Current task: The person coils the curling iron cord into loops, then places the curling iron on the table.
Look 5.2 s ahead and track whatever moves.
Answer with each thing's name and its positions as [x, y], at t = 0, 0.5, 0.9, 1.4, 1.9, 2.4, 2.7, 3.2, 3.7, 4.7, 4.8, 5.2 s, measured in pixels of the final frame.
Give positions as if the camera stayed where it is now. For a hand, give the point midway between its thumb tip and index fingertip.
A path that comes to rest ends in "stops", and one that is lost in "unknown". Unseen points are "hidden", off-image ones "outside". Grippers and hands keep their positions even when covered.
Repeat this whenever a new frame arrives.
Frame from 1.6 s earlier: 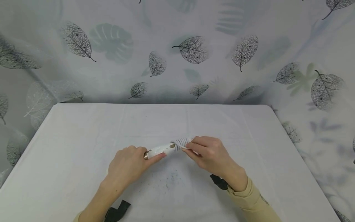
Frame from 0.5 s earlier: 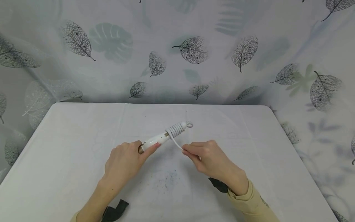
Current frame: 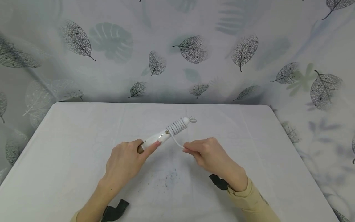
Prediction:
white curling iron with cord: [158, 139] [162, 141] [163, 142] [168, 149] [170, 156] [172, 166] [173, 172] [173, 172] [172, 170] [168, 156] [167, 154] [166, 152]
left hand: [151, 152] [156, 153] [157, 154] [158, 161] [160, 167] [161, 175] [163, 180] [162, 180] [161, 179] [160, 167] [159, 166] [157, 165]
right hand: [186, 151] [190, 143] [189, 146] [195, 143] [192, 143] [190, 151] [190, 151] [192, 146] [193, 146] [188, 151] stops

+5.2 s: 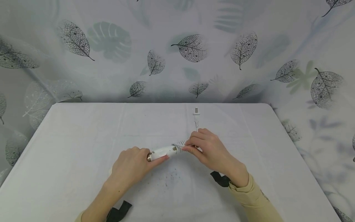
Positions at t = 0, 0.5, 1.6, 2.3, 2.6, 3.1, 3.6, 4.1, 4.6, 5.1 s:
white curling iron with cord: [165, 152] [159, 143] [159, 137] [169, 151] [171, 161] [173, 174] [171, 172] [169, 170] [167, 169] [168, 167]
left hand: [156, 164] [151, 157] [154, 150] [159, 162] [161, 170] [169, 180] [171, 177] [170, 173] [166, 172] [169, 165]
right hand: [186, 150] [186, 145] [182, 153] [185, 151] [183, 153] [186, 160] [190, 157] [188, 159] [185, 161] [182, 160]

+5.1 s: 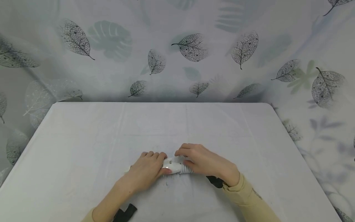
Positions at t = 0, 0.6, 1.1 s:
right hand: [182, 159] [183, 160] [183, 168]

